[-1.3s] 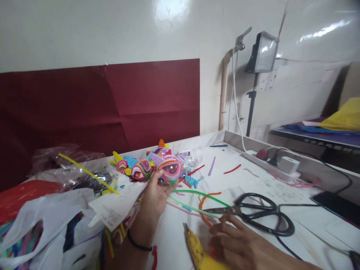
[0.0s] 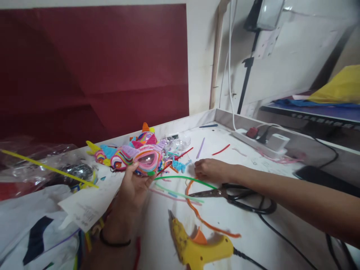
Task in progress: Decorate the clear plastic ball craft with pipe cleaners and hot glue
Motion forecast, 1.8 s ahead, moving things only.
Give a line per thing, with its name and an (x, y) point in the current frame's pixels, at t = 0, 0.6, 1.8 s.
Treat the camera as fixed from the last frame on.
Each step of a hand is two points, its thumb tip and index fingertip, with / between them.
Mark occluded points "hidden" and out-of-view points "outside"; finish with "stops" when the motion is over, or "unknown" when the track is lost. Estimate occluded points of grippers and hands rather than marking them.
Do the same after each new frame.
clear plastic ball craft wrapped in pipe cleaners: (147, 160) (154, 165) (129, 155)
left hand: (140, 164)/(141, 160) (147, 166)/(146, 162) (121, 158)/(121, 154)
right hand: (200, 177)/(200, 181) (203, 167)/(206, 173) (160, 171)/(162, 173)

